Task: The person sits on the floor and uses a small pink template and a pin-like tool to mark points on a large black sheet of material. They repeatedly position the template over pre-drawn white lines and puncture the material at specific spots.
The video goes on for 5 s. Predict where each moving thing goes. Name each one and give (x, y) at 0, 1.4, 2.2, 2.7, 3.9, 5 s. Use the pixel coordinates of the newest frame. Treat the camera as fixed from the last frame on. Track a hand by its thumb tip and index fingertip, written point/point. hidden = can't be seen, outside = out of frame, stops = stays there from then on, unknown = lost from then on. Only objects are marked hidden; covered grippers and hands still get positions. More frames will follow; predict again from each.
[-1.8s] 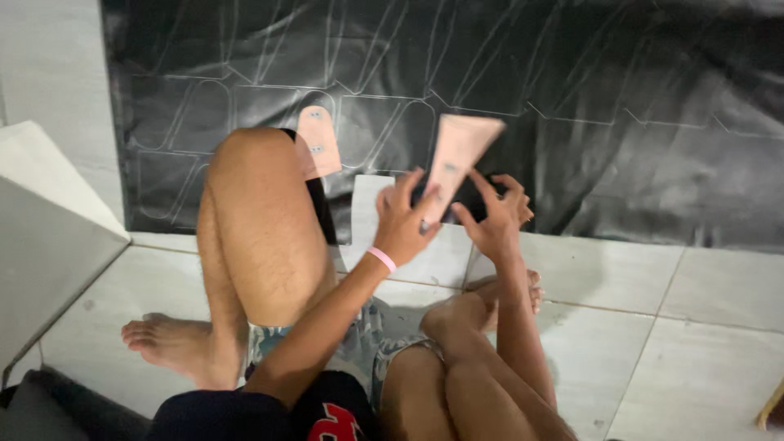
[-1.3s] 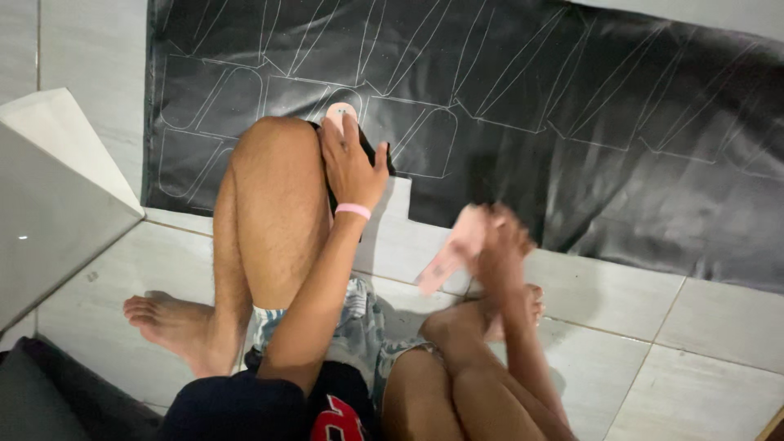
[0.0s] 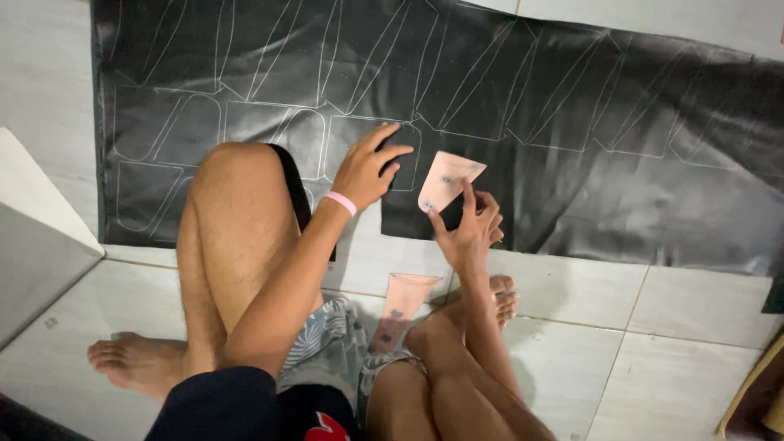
short rounded pink template: (447, 179) (445, 163) (445, 160) (435, 162) (450, 163) (450, 164)
thin pin-like marking tool: hidden hidden hidden hidden (436, 200) (458, 164)
left hand: (396, 169)/(412, 153) (397, 175)/(424, 166) (433, 187)/(455, 171) (428, 187)/(449, 172) (428, 180)/(449, 163) (423, 184)/(450, 128)
right hand: (431, 217)/(464, 183) (433, 200)/(463, 165) (488, 158)/(480, 149) (439, 172)/(439, 160) (458, 211)/(445, 201) (482, 166)/(472, 163)

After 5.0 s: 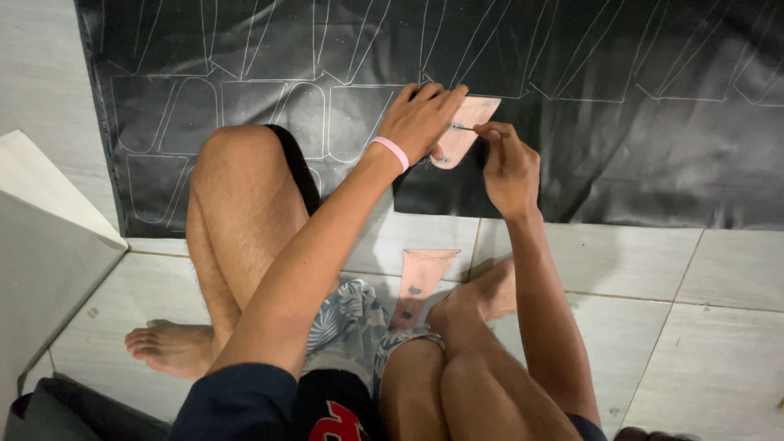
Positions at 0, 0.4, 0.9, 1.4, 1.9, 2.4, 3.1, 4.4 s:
short rounded pink template: (463, 129) (464, 128) (430, 147) (472, 190) (474, 187) (474, 186) (472, 186) (467, 184)
left hand: (434, 154)/(460, 87) (435, 153)/(460, 88) (434, 146)/(415, 154) (438, 219)/(438, 193) (441, 214)/(444, 201) (433, 208)/(443, 202) (428, 206)/(441, 200) (446, 208)/(480, 187)
right hand: (498, 129)/(486, 127) (494, 124)/(485, 123) (564, 178)/(557, 179) (479, 210)/(504, 169) (478, 210)/(503, 170) (477, 209)/(502, 170) (473, 212)/(502, 172) (481, 199)/(464, 191)

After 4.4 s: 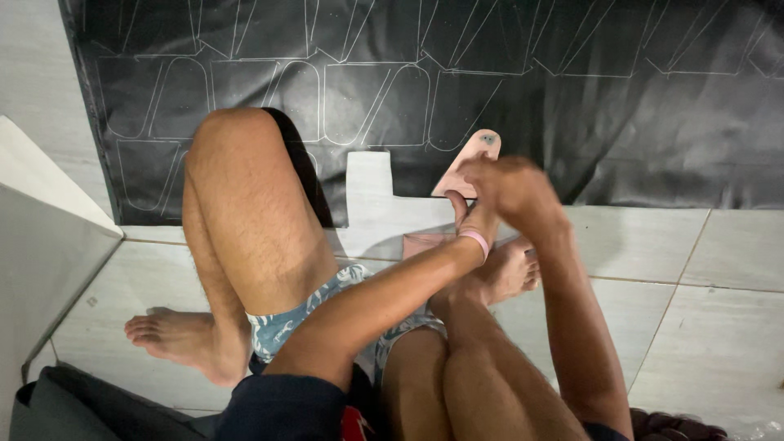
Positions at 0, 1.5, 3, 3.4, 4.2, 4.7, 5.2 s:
long tapered pink template: (420, 251) (420, 251) (420, 251) (420, 251) (566, 137) (577, 104) (578, 104)
short rounded pink template: (468, 165) (476, 166) (477, 165) (397, 108) (399, 115) stops
left hand: (447, 191)/(481, 169) (443, 180)/(470, 181) (455, 186)/(457, 187) (402, 164)/(418, 125) (546, 128)/(598, 92) (508, 169)/(521, 123) (506, 170)/(522, 126)
right hand: (483, 180)/(465, 171) (491, 222)/(480, 213) (527, 144)/(514, 139) (594, 174)/(580, 174) (608, 170)/(604, 163) (526, 171)/(575, 118) (525, 180)/(570, 124)

